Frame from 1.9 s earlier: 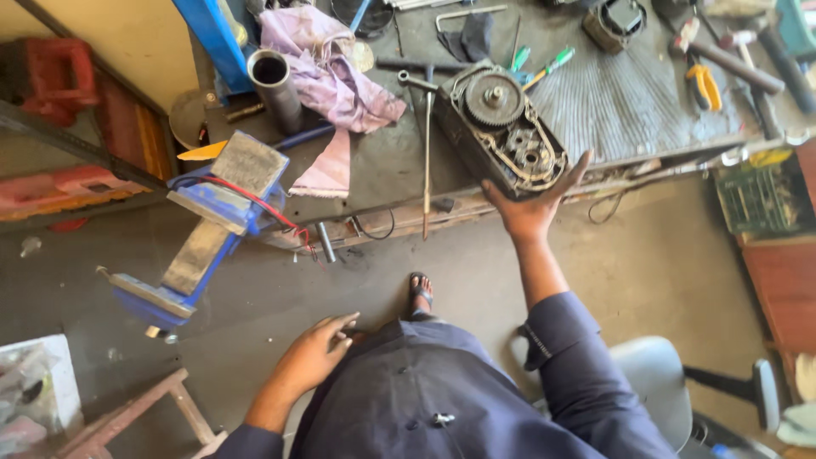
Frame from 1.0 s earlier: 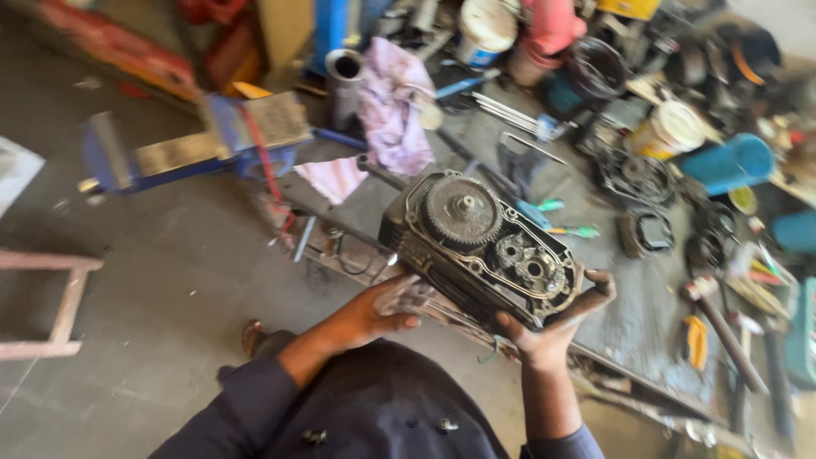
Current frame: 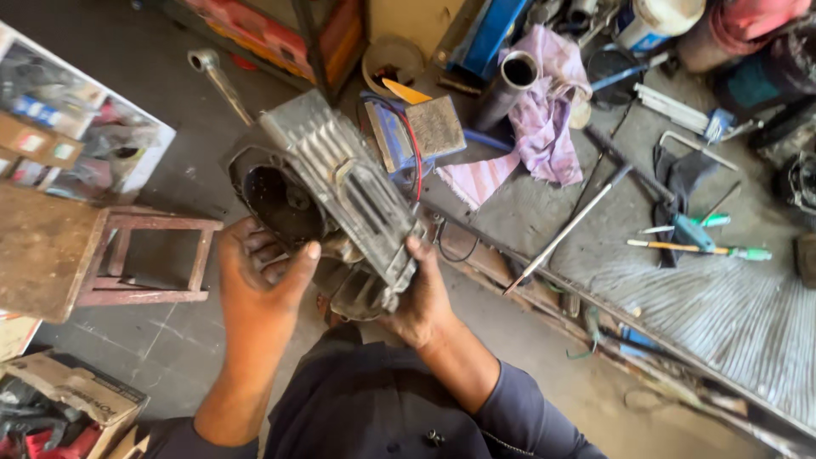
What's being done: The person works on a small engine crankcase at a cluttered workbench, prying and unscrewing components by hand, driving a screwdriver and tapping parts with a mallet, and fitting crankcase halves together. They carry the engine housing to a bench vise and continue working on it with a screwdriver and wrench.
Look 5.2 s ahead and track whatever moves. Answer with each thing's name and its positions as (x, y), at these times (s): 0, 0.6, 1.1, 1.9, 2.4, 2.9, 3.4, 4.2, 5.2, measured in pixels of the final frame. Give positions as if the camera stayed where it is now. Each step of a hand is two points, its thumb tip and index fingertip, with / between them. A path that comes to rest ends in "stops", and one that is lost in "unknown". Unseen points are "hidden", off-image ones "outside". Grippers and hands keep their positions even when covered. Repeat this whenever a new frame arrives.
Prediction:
grey metal engine crankcase: (334, 204) (375, 198) (377, 149) (386, 175) (383, 172) (387, 174) (377, 166) (367, 159) (356, 159)
steel bench vise handle: (272, 197) (272, 197) (272, 197) (239, 130) (265, 158) (260, 152) (255, 132) (257, 185) (301, 215)
left hand: (310, 249)/(264, 219) (311, 234)/(263, 168) (267, 212)/(284, 150) (206, 105)/(256, 91) (251, 149)/(290, 135) (262, 135)/(275, 134) (255, 126)/(262, 123) (222, 246)/(241, 245) (344, 248)/(360, 243)
right hand: (413, 237)/(363, 233) (414, 216)/(440, 196) (288, 215)/(351, 100) (296, 194)/(368, 89) (288, 186)/(358, 80) (294, 187)/(374, 94) (276, 175)/(354, 79) stops

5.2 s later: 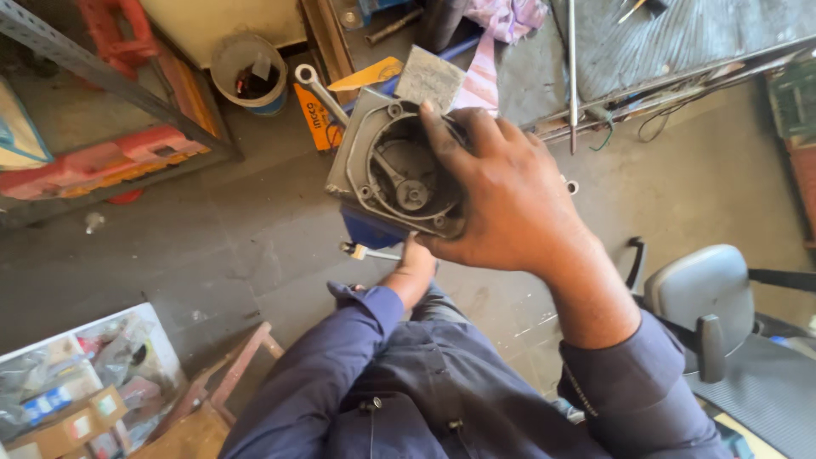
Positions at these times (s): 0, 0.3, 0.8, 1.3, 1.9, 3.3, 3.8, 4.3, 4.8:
grey metal engine crankcase: (405, 172) (404, 172) (417, 176) (420, 166) (448, 177) (451, 187) stops
steel bench vise handle: (383, 255) (392, 258) (385, 259) (350, 245) (480, 272) hidden (428, 273) (346, 247) (346, 247)
teal-handled screwdriver: outside outside outside outside outside outside outside (532, 113) (567, 141)
left hand: (450, 243)/(454, 228) (476, 308)/(497, 287) (365, 238)/(353, 231) (265, 169)/(299, 175) (446, 236)/(486, 250) unknown
right hand: (423, 244)/(424, 103) (427, 238)/(430, 104) (463, 277)/(480, 151) (510, 284)/(486, 234) (550, 270)/(538, 225) outside outside (613, 152)/(626, 83) (590, 144)/(608, 71)

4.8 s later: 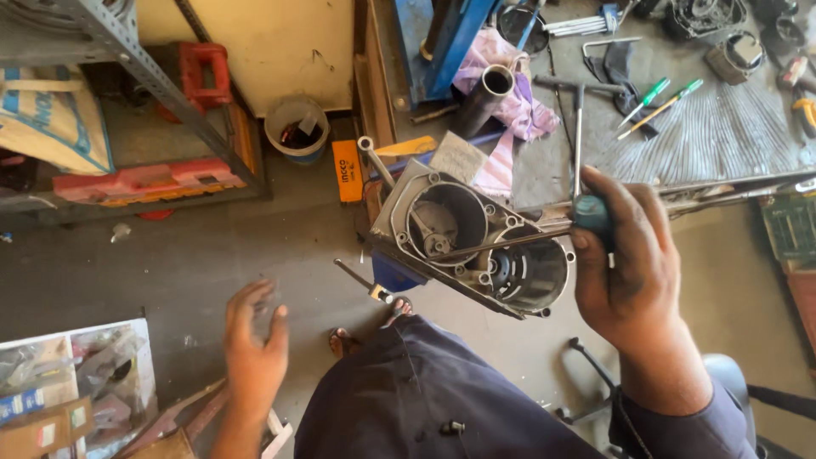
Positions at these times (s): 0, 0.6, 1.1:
teal-handled screwdriver: (567, 223) (520, 223) (505, 226)
left hand: (280, 308)/(270, 286) (463, 245)/(486, 222) (453, 242)/(469, 227)
right hand: (580, 221)/(594, 172) (540, 232)/(550, 159) (502, 223)/(532, 153)

